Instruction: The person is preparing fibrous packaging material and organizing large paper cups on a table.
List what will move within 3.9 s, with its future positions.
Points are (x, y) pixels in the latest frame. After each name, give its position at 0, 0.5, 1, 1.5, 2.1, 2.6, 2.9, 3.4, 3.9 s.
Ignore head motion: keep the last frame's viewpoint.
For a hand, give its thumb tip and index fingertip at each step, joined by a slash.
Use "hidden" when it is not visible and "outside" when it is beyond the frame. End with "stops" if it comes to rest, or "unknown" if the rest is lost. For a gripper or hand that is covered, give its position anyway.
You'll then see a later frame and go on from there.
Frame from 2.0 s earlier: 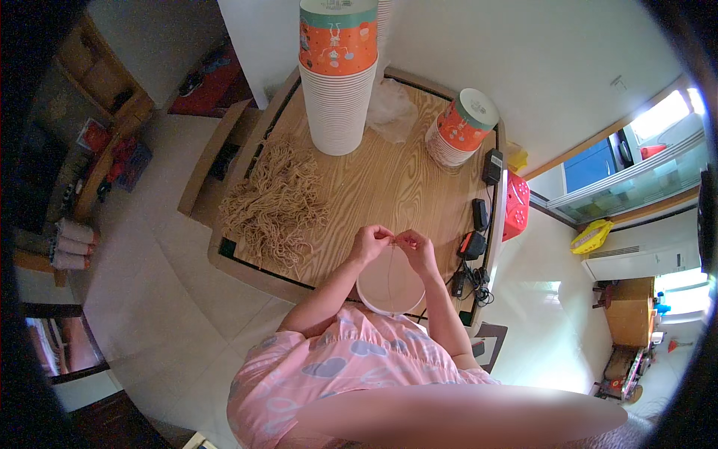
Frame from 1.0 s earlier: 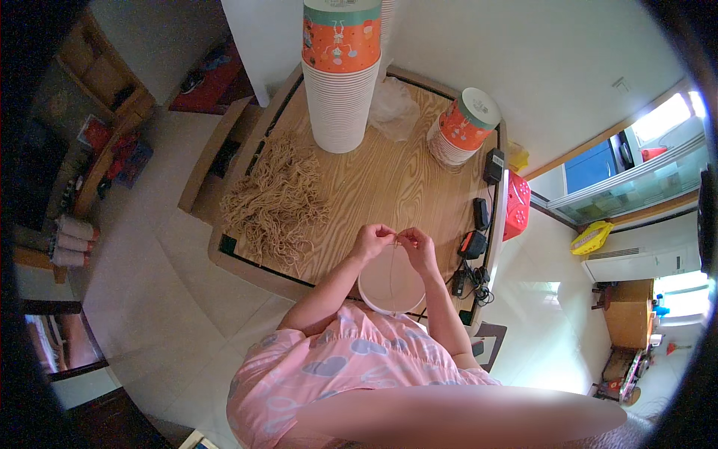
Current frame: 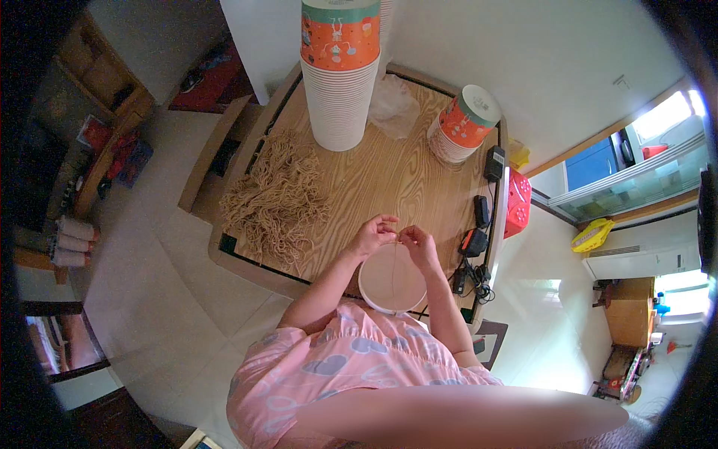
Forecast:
left hand: (395, 236)/(396, 220) (395, 237)/(396, 231) (394, 239)/(397, 238) (394, 237)/(395, 238) (392, 236)/(393, 237) (395, 243)/(396, 235) (399, 242)/(396, 234) (394, 238)/(394, 237) (393, 232)/(395, 229)

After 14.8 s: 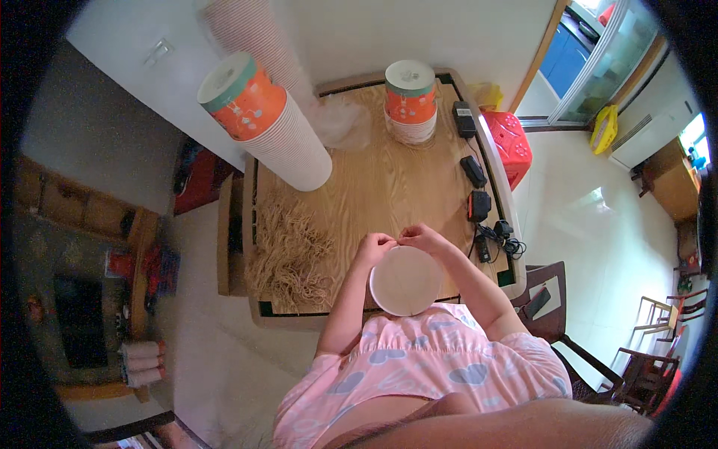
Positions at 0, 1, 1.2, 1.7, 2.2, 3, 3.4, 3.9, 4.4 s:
piece of brown twine: (398, 246) (404, 271) (406, 273) (405, 276) (402, 280) (398, 286) stops
left hand: (394, 243)/(392, 240) (391, 239)/(390, 240) (390, 238)/(389, 240) (390, 239)/(389, 240) (385, 240)/(384, 241) (396, 254)/(397, 251) stops
right hand: (399, 241)/(401, 244) (397, 236)/(399, 243) (397, 235)/(401, 241) (397, 240)/(400, 245) (403, 250)/(404, 252) (406, 253)/(409, 251) (407, 254)/(408, 253) (411, 258)/(413, 249) (407, 263)/(408, 256)

